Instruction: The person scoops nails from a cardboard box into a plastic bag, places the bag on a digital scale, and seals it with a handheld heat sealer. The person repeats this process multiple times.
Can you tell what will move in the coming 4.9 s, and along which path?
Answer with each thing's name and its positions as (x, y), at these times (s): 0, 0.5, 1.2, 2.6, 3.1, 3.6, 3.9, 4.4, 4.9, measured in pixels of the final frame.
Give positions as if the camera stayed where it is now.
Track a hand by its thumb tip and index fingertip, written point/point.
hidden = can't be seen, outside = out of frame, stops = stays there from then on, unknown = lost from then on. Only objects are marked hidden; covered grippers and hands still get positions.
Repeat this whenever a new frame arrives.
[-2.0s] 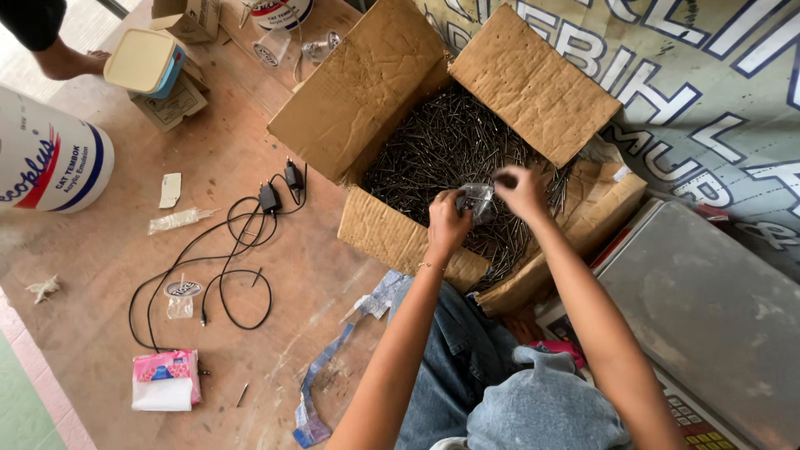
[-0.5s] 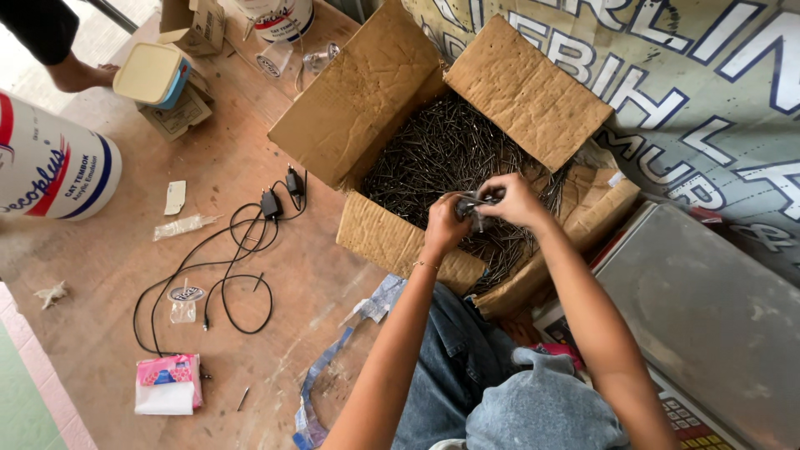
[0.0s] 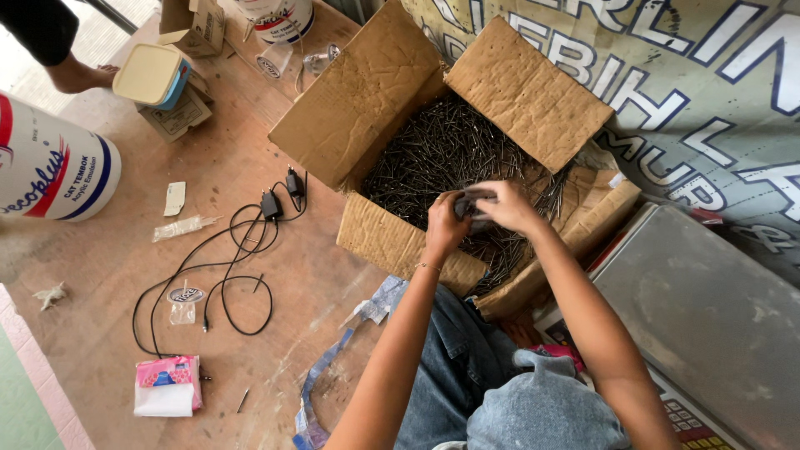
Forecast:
left hand: (473, 218)/(470, 193) (471, 214)/(467, 194) (471, 220)/(472, 198) (472, 218)/(469, 198) (471, 218)/(467, 196) (474, 220)/(482, 210) (476, 217)/(482, 202) (477, 216)/(480, 196) (474, 219)/(479, 196)
right hand: (478, 215)/(467, 201) (490, 209)/(495, 216) (466, 182)/(470, 138) (472, 208)/(468, 193) (475, 216)/(471, 204) (523, 231)/(492, 211) (509, 235)/(492, 219) (512, 249)/(508, 233) (514, 216)/(512, 204)

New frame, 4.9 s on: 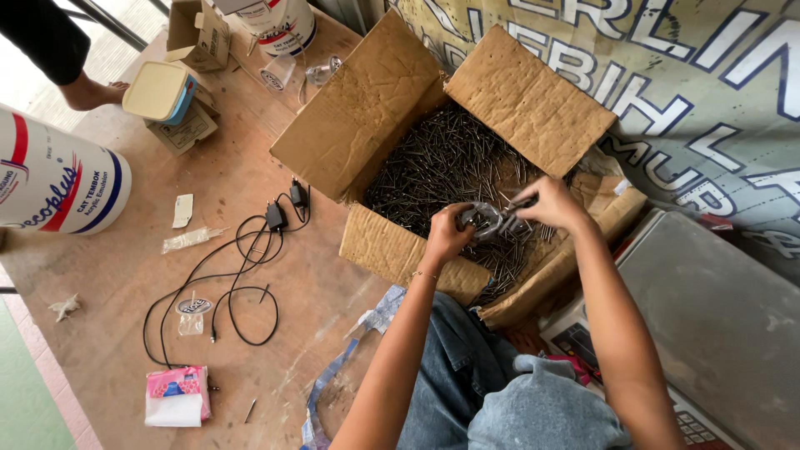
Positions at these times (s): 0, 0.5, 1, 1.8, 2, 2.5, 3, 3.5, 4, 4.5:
right hand: (517, 227)/(514, 214) (484, 236)/(478, 224) (489, 234)/(493, 212) (516, 249)/(510, 254) (507, 255)/(505, 244) (502, 208)/(504, 195) (481, 223)/(477, 198) (487, 284)/(481, 247) (491, 244)/(502, 234) (482, 270)/(500, 270)

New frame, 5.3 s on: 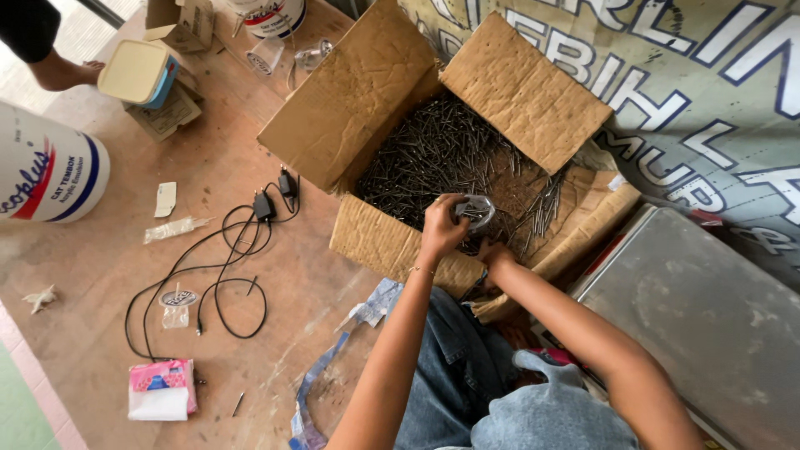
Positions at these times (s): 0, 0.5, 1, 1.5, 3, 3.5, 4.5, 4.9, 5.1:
clear plastic bag of nails: (475, 214) (474, 211) (480, 214) (472, 214) (475, 217) (477, 212) (477, 214) (551, 217) (664, 270)
left hand: (469, 219)/(476, 198) (470, 220)/(478, 197) (471, 224)/(478, 199) (471, 221)/(473, 199) (472, 226)/(476, 207) (470, 221)/(473, 200) (467, 205)/(471, 195) (550, 201)/(556, 190) (692, 250)/(701, 231)
right hand: (484, 299)/(481, 244) (483, 268)/(488, 262) (510, 235)/(504, 223) (476, 221)/(472, 206) (479, 187)/(474, 177) (489, 194)/(485, 185) (484, 216)/(488, 213) (589, 238)/(593, 233) (739, 284)/(742, 283)

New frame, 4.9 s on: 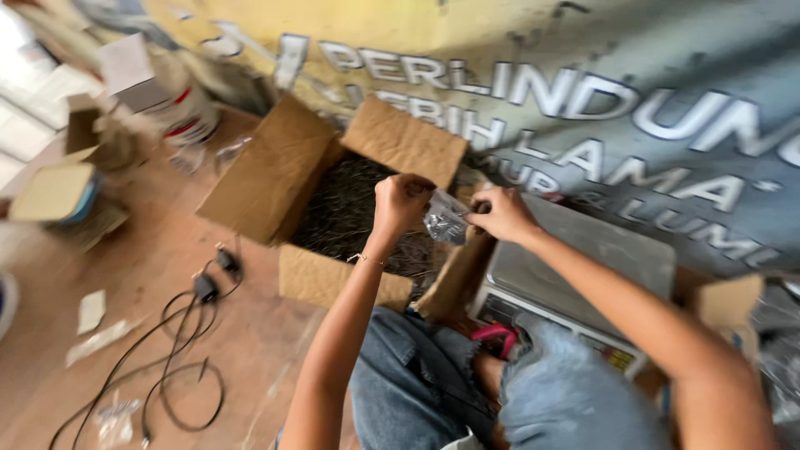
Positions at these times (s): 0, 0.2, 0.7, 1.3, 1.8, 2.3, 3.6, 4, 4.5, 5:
clear plastic bag of nails: (446, 220) (528, 233) (588, 242) (573, 254) (573, 254) (573, 254) (573, 254) (573, 254) (590, 253) (602, 264)
small bunch of nails: hidden hidden hidden hidden hidden hidden (449, 221) (588, 259) (632, 272) (628, 253)
left hand: (434, 200)/(435, 191) (523, 203)/(524, 190) (595, 244)/(597, 238) (564, 303)/(548, 259) (555, 302)/(539, 260) (392, 253)/(376, 230) (390, 237)/(384, 231) (551, 305)/(556, 295) (583, 272)/(599, 263) (607, 261)/(617, 235)
right hand: (470, 221)/(472, 218) (562, 220)/(565, 220) (602, 262)/(604, 260) (588, 303)/(594, 298) (588, 303)/(594, 300) (455, 259)/(458, 256) (446, 220)/(449, 208) (577, 260)/(585, 246) (620, 277)/(627, 264) (629, 257)/(632, 242)

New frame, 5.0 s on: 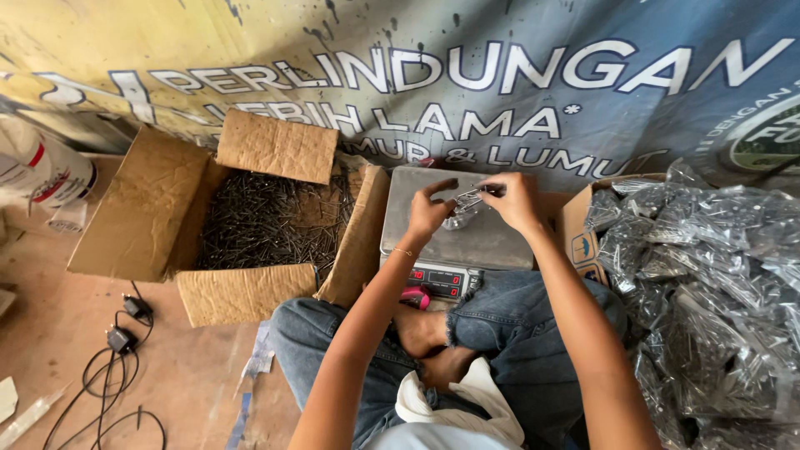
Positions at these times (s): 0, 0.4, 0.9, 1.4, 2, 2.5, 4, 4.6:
clear plastic bag of nails: (461, 210) (453, 208) (446, 208) (445, 209) (444, 207) (439, 207) (450, 211) (447, 206)
small bunch of nails: (471, 195) (456, 183) (458, 182) (454, 183) (456, 185) (438, 178) hidden hidden
left hand: (458, 207)/(462, 182) (452, 207)/(452, 180) (445, 203)/(444, 177) (444, 199)/(440, 177) (450, 190)/(446, 174) (378, 180)/(374, 163) (445, 212)/(442, 193) (443, 220)/(439, 192)
right hand: (474, 199)/(472, 185) (452, 189)/(449, 180) (451, 188)/(448, 178) (457, 187)/(451, 178) (457, 187)/(451, 176) (440, 182)/(434, 169) (443, 213)/(445, 182) (453, 195)/(460, 191)

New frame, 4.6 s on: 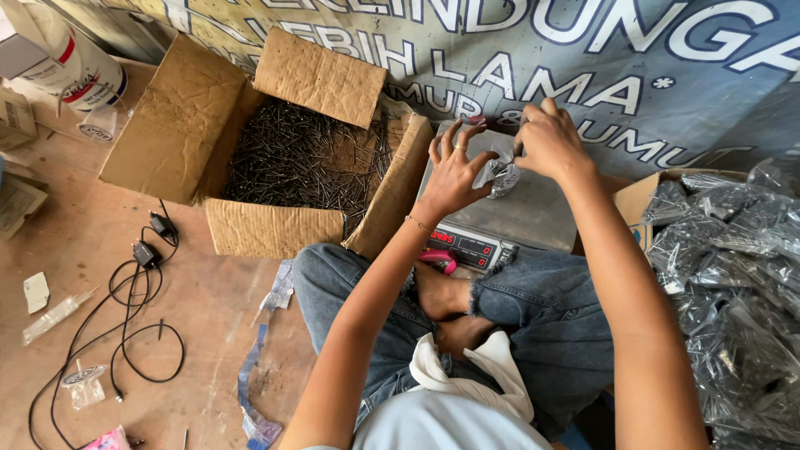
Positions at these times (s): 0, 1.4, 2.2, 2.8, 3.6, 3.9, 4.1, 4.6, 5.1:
clear plastic bag of nails: (501, 174) (501, 174) (495, 183) (496, 181) (495, 185) stops
left hand: (497, 189)/(500, 158) (432, 164)/(436, 136) (498, 159)/(496, 158) (492, 162)/(489, 155) (492, 168)/(487, 171) (497, 166)/(494, 165) (499, 186)/(494, 166) (497, 168)/(492, 164) (496, 181)/(494, 168)
right hand: (511, 164)/(519, 160) (490, 163)/(482, 144) (525, 177)/(530, 176) (520, 170)/(521, 169) (515, 167)/(512, 170) (513, 169)/(513, 171) (500, 189)/(508, 172) (504, 172)/(509, 161) (499, 181)/(506, 174)

